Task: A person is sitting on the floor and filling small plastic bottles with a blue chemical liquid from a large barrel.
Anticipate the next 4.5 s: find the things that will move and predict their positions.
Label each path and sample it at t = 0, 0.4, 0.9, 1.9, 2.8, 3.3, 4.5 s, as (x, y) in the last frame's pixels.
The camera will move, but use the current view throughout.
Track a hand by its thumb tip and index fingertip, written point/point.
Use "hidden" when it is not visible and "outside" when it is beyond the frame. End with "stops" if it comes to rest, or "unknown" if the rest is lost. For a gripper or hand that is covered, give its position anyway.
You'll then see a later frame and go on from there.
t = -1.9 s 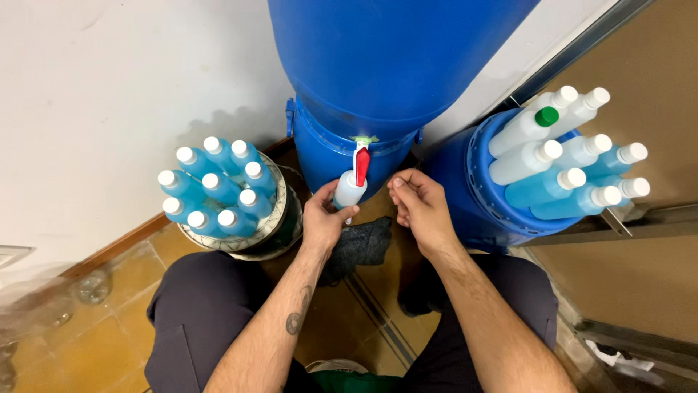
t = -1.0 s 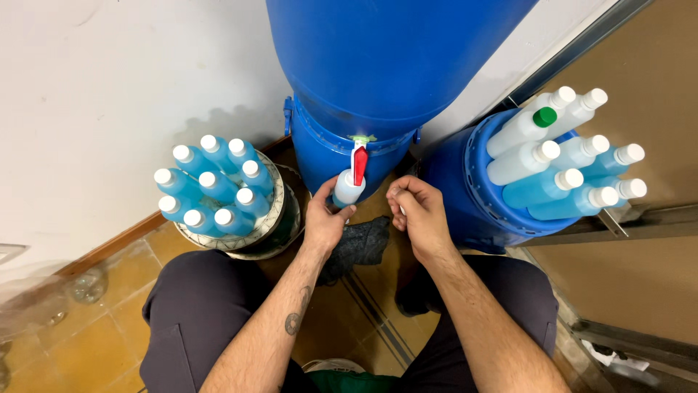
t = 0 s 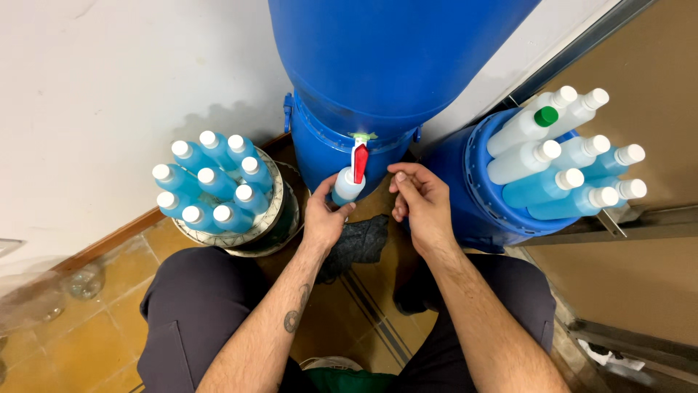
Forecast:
white bottle cap: hidden hidden (407, 189) (391, 182) (388, 183) (381, 175) hidden
red tap handle: (360, 163) (360, 163) (360, 163) (360, 163) (358, 164) (351, 160) (347, 150)
left hand: (353, 203)/(343, 174) (354, 203)/(343, 174) (354, 202)/(344, 174) (357, 200)/(347, 172) (356, 200)/(346, 170) (357, 199)/(344, 170) (382, 233)/(373, 212)
right hand: (398, 174)/(388, 172) (393, 177)/(383, 176) (380, 173)/(375, 162) (359, 181)/(355, 139) (355, 180)/(352, 140) (342, 175)/(349, 145) (348, 207)/(346, 207)

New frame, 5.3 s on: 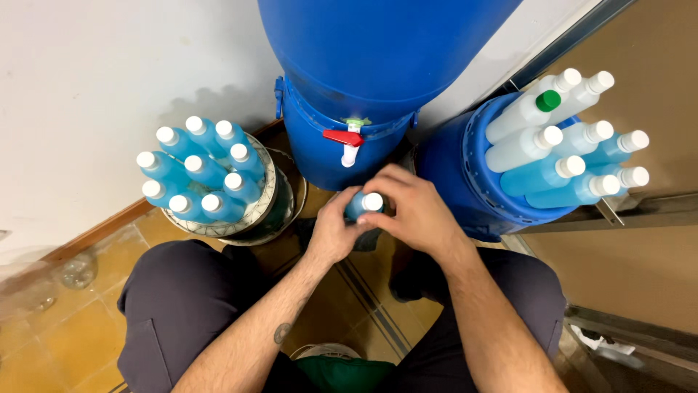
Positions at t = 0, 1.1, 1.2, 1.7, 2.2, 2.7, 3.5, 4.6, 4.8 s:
translucent plastic bottle: (361, 206) (355, 199) (352, 198) (351, 199) (422, 188) (678, 95) hidden (609, 123) (609, 123)
white bottle cap: (373, 202) (363, 193) (360, 190) (358, 195) (452, 174) outside hidden (636, 115) (636, 115)
translucent plastic bottle: (578, 100) (578, 100) (578, 100) (578, 100) (578, 100) (578, 100) (546, 110) (347, 214) (344, 209)
white bottle cap: (602, 81) (602, 81) (602, 81) (602, 81) (602, 81) (602, 81) (570, 87) (377, 186) (349, 200)
left hand: (378, 220)/(370, 189) (374, 215)/(358, 183) (371, 214)/(356, 183) (369, 213)/(358, 182) (373, 235)/(380, 197) (356, 256)/(370, 234) (359, 261)/(365, 238) (364, 231)/(354, 212) (370, 224)/(359, 209)
right hand: (359, 216)/(362, 191) (375, 186)/(371, 199) (379, 183)/(389, 212) (353, 203)/(359, 187) (431, 178)/(441, 168) (697, 62)/outside (549, 95)/(567, 71) (357, 216)/(336, 210) (351, 209)/(351, 180)

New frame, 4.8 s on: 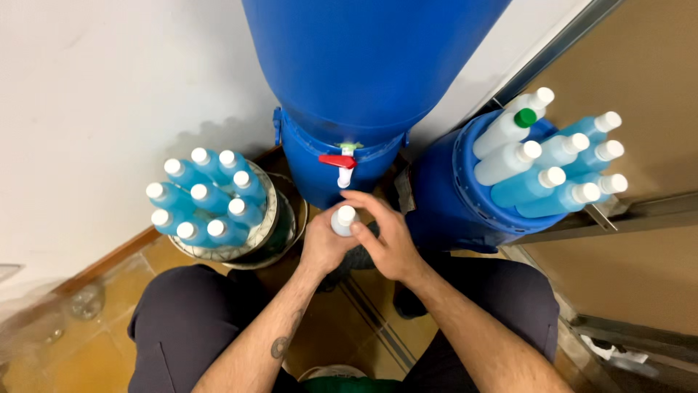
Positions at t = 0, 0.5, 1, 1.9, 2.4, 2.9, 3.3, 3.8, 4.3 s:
translucent plastic bottle: (341, 224) (354, 234) (337, 197) stops
white bottle cap: (346, 215) (365, 218) hidden hidden (396, 186) (358, 264) (352, 272) (351, 274) hidden
red tap handle: (337, 160) (337, 160) (339, 157) (349, 177) (351, 170) stops
left hand: (367, 237)/(355, 223) (374, 243)/(367, 224) (357, 205)/(343, 190) (362, 203)/(342, 179) (359, 211)/(338, 189) (330, 207)/(333, 189) (325, 185)/(332, 186) stops
right hand: (345, 222)/(344, 194) (337, 217)/(327, 204) (312, 157)/(335, 156) (334, 157)/(339, 156) (393, 195)/(379, 178) (345, 264)/(357, 269) (340, 284)/(358, 282) stops

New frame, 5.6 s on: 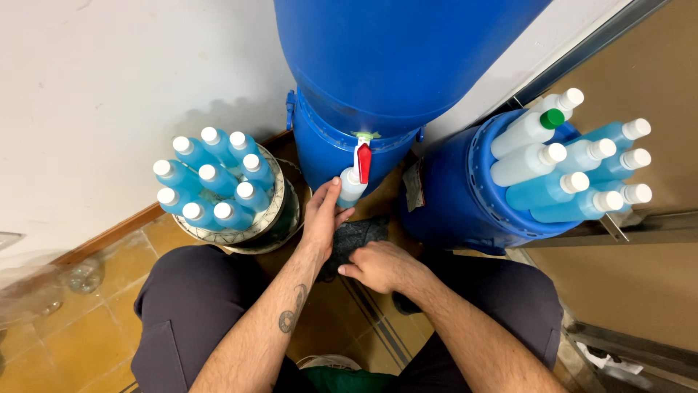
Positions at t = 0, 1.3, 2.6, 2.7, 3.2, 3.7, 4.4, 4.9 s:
translucent plastic bottle: (351, 189) (352, 188) (352, 189) (352, 189) (349, 187) (348, 188) (355, 199) (361, 209)
white bottle cap: hidden hidden (397, 180) (397, 179) (397, 177) (398, 179) (400, 182) (377, 203)
red tap handle: (364, 163) (364, 163) (366, 163) (365, 164) (365, 165) (357, 160) (354, 153) (354, 153)
left hand: (338, 176)/(346, 180) (337, 176)/(344, 180) (339, 176)/(346, 179) (340, 177)/(347, 178) (361, 194)/(346, 166) (368, 191)/(347, 168) (370, 206)/(350, 180) (382, 222)/(367, 192)
right hand: (343, 271)/(360, 276) (360, 259)/(358, 263) (363, 184)/(358, 137) (364, 184)/(358, 134) (364, 179)/(357, 140) (341, 175)/(355, 147) (400, 186)/(394, 175) (365, 208)/(366, 192)

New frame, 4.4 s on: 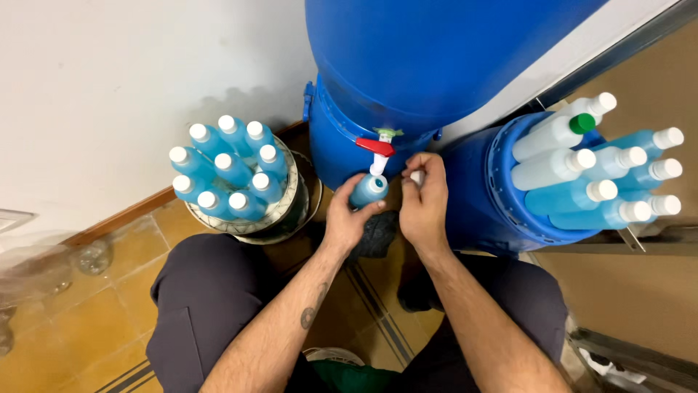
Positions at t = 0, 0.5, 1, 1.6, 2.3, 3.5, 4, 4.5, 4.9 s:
translucent plastic bottle: (366, 192) (373, 203) (368, 201) (367, 193) (370, 197) (588, 130) (598, 129) (611, 128) (611, 128)
white bottle cap: (417, 177) (392, 198) (388, 199) (375, 185) (385, 191) (621, 110) (632, 112) (645, 113) (645, 113)
translucent plastic bottle: (579, 109) (579, 109) (579, 109) (579, 109) (579, 109) (579, 109) (569, 112) (430, 199) (370, 220)
white bottle cap: (604, 103) (604, 103) (604, 103) (604, 103) (604, 103) (604, 103) (591, 101) (448, 184) (418, 194)
left hand: (382, 200)/(363, 173) (394, 217)/(379, 186) (388, 218)/(371, 183) (385, 207)/(366, 176) (386, 214)/(370, 181) (388, 234)/(391, 225) (389, 233)/(391, 223) (409, 238)/(389, 186) (384, 236)/(378, 214)
right hand: (416, 181)/(411, 170) (378, 202)/(381, 186) (385, 205)/(378, 188) (381, 195)/(380, 188) (373, 194)/(386, 186) (604, 115)/(617, 118) (563, 100)/(583, 114) (429, 184)/(449, 186) (375, 221)/(360, 212)

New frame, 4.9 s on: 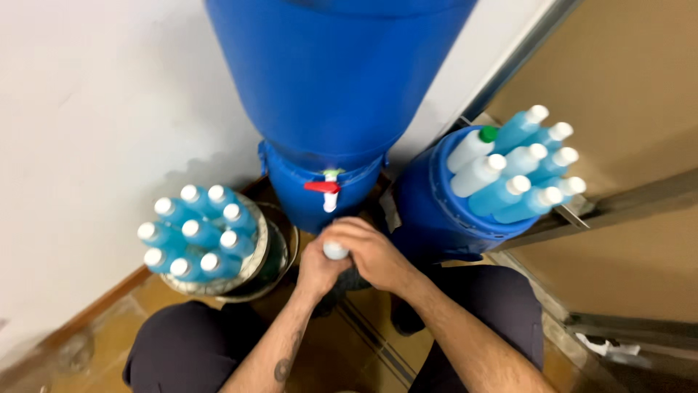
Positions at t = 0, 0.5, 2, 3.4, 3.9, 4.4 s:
translucent plastic bottle: (335, 250) (330, 246) (323, 219) stops
white bottle cap: (365, 216) (331, 235) hidden hidden hidden hidden
red tap handle: (322, 187) (322, 187) (331, 187) (335, 193) stops
left hand: (355, 262)/(346, 243) (352, 255)/(340, 231) (343, 218)/(327, 202) (324, 235)/(320, 210) (308, 209)/(316, 209) (308, 207)/(317, 211)
right hand: (336, 250)/(321, 244) (341, 226)/(325, 220) (310, 199)/(321, 192) (341, 300)/(338, 302) stops

